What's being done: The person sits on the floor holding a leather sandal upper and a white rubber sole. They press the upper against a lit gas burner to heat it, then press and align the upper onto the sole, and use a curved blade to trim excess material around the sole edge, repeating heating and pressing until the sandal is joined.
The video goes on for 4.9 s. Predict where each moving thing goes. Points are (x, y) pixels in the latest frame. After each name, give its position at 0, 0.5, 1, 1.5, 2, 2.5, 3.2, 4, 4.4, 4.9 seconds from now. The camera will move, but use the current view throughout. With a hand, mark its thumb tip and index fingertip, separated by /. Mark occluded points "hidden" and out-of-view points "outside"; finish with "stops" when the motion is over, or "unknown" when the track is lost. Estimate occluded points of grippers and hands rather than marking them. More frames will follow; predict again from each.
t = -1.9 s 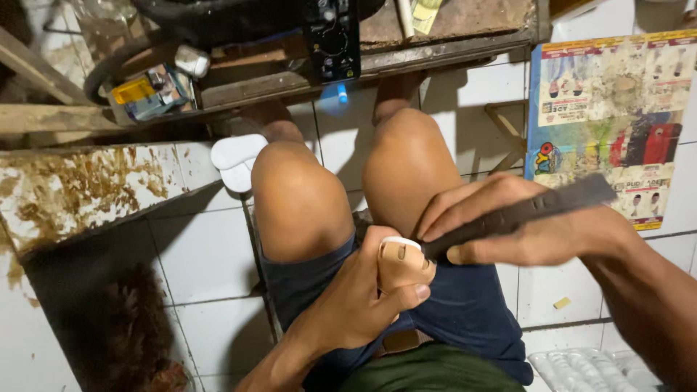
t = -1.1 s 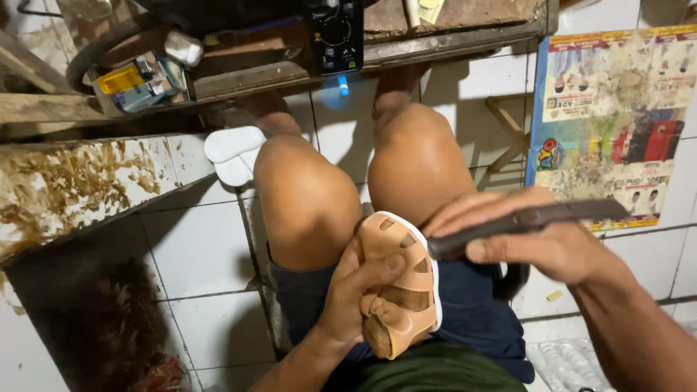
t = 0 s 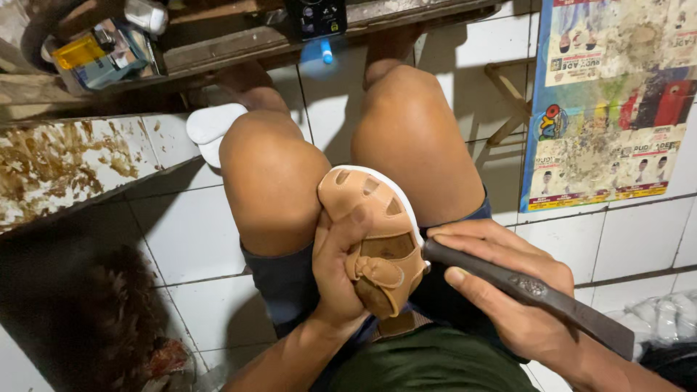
tan sandal with white sole: (374, 237) (369, 235) (377, 239) (378, 243) (376, 239) (391, 226) (397, 227) (419, 241) (304, 263) (305, 253)
dark metal cobbler's hammer: (527, 289) (520, 259) (537, 279) (540, 225) (539, 199) (551, 176) (542, 152) (549, 163) (554, 202) (597, 360)
left hand: (357, 212)/(366, 193) (371, 215)/(375, 196) (362, 208)/(385, 198) (371, 215)/(378, 195) (387, 222)/(379, 196) (409, 245)/(397, 212) (416, 247)/(399, 212) (436, 272)/(413, 234) (317, 347)/(192, 89) (334, 269)/(147, 172)
right hand: (455, 274)/(440, 244) (448, 262)/(431, 234) (461, 275)/(441, 249) (459, 244)/(434, 219) (463, 228)/(433, 203) (475, 225)/(443, 208) (479, 209)/(443, 190) (476, 243)/(483, 234) (541, 210)/(477, 188) (509, 327)/(492, 251)

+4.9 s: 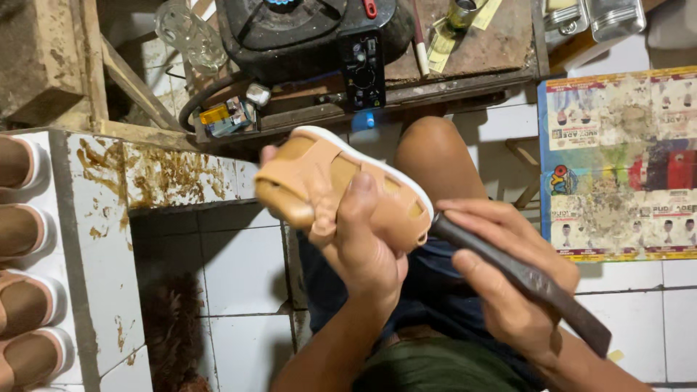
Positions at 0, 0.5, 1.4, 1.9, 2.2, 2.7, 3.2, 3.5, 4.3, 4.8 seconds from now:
tan sandal with white sole: (343, 191) (327, 220) (364, 254) (380, 221) (383, 220) (380, 212) (382, 218) (384, 219) (386, 222) (425, 230)
dark metal cobbler's hammer: (525, 278) (561, 285) (557, 264) (533, 240) (516, 239) (487, 207) (486, 203) (494, 208) (492, 184) (575, 191)
left hand: (357, 182)/(272, 148) (365, 225)/(232, 179) (330, 207)/(401, 228) (331, 220)/(352, 172) (356, 208)/(367, 175) (364, 203)/(379, 172) (374, 202)/(389, 178) (370, 206)/(386, 175) (382, 218)/(397, 182) (457, 282)/(424, 189)
right hand: (467, 257)/(457, 213) (488, 285)/(460, 241) (474, 276)/(447, 244) (490, 251)/(463, 241) (468, 253)/(449, 240) (440, 228)/(422, 219) (437, 223)/(420, 213) (450, 236)/(428, 223) (450, 219)/(428, 211) (552, 187)/(569, 171)

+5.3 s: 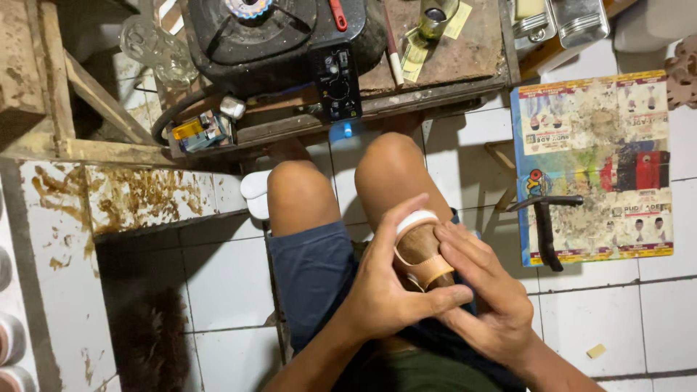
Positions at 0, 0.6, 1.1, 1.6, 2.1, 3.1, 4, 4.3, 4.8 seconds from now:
tan sandal with white sole: (423, 253) (426, 310) (441, 320) (472, 262) (470, 189) (369, 248) (371, 255) (372, 248) (362, 230)
left hand: (464, 301)/(423, 202) (459, 365)/(439, 274) (467, 376)/(454, 288) (407, 207)/(427, 200) (476, 215)/(488, 153) (357, 275)/(379, 224) (377, 282)/(330, 214) (378, 261)/(328, 207) (356, 232)/(323, 198)
right hand: (433, 302)/(449, 243) (433, 368)/(422, 263) (440, 371)/(435, 260) (448, 318)/(481, 292) (481, 183)/(475, 130) (446, 259)/(403, 218) (435, 279)/(405, 233) (445, 253)/(427, 226) (519, 212)/(528, 198)

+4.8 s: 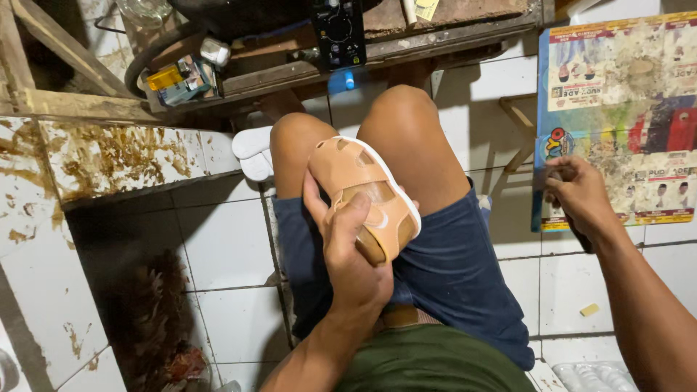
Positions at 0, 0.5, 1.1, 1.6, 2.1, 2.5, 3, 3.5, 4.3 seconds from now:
tan sandal with white sole: (364, 197) (360, 192) (356, 190) (367, 209) (412, 229) (418, 224) (434, 220) (395, 226) (339, 236)
dark metal cobbler's hammer: (559, 174) (507, 221) (499, 186) (518, 177) (566, 178) (570, 203) (544, 189) (604, 142) (524, 258)
left hand: (357, 200)/(318, 159) (349, 198)/(310, 159) (358, 201)/(315, 146) (336, 205)/(329, 159) (442, 253)/(397, 189) (448, 253)/(425, 204) (449, 253)/(434, 215) (373, 222)/(344, 156) (293, 252)/(295, 166)
right hand: (531, 175)/(541, 159) (449, 224)/(431, 205) (454, 210)/(425, 202) (462, 196)/(438, 184) (540, 168)/(560, 157) (541, 204)/(495, 190) (488, 223)/(459, 207) (545, 165)/(502, 156) (462, 268)/(438, 240)

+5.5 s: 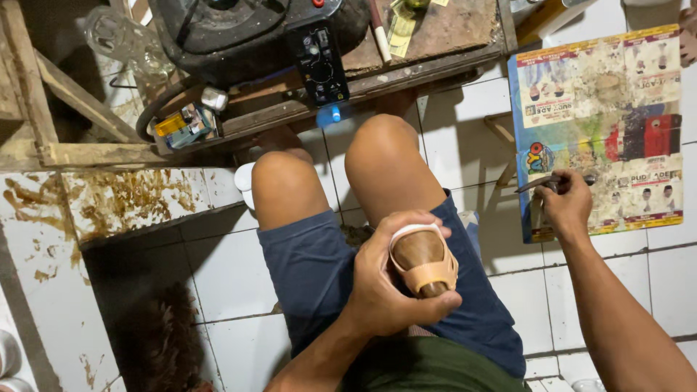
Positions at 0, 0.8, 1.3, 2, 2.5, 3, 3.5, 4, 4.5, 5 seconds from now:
tan sandal with white sole: (423, 259) (573, 133) (590, 132) (599, 80) (461, 163) (467, 190) (440, 298) outside outside outside
left hand: (458, 303)/(435, 224) (482, 275)/(482, 234) (474, 270)/(477, 242) (463, 247)/(468, 221) (484, 161)/(499, 145) (486, 211)/(471, 169) (368, 269)/(425, 242) outside outside outside
right hand: (531, 177)/(551, 161) (556, 139)/(595, 113) (604, 128)/(666, 96) (625, 109)/(596, 85) (508, 180)/(470, 185) (488, 175)/(480, 135) (468, 312)/(423, 251) (317, 202)/(309, 194) (266, 209)/(267, 193) (273, 224)/(272, 197)

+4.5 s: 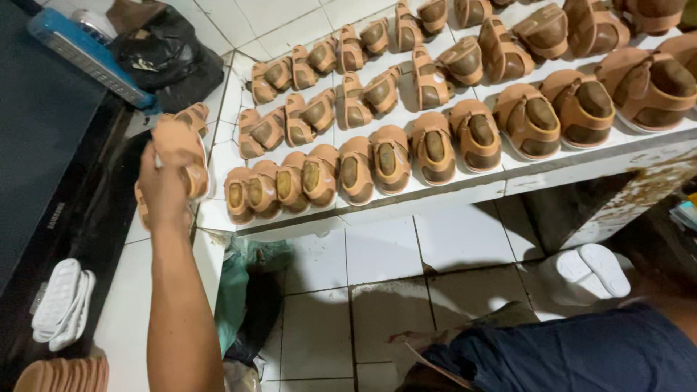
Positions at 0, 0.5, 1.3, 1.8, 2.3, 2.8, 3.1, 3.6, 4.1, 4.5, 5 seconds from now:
tan sandal with white sole: (182, 155) (208, 183) hidden hidden hidden hidden hidden hidden hidden hidden hidden
tan sandal upper on last: (142, 199) (153, 191) outside outside outside outside outside outside outside outside outside
white rubber sole: (604, 269) (604, 269) (604, 269) (611, 281) (618, 293) (616, 276) outside outside outside outside outside
left hand: (187, 157)/(165, 133) (183, 195)/(123, 189) (517, 266)/(521, 253) (669, 302)/(694, 296) (621, 305)/(635, 303) (627, 297)/(633, 288) outside outside outside outside outside
right hand: (644, 327)/(649, 321) (622, 332)/(639, 324) outside outside outside outside outside outside outside outside outside

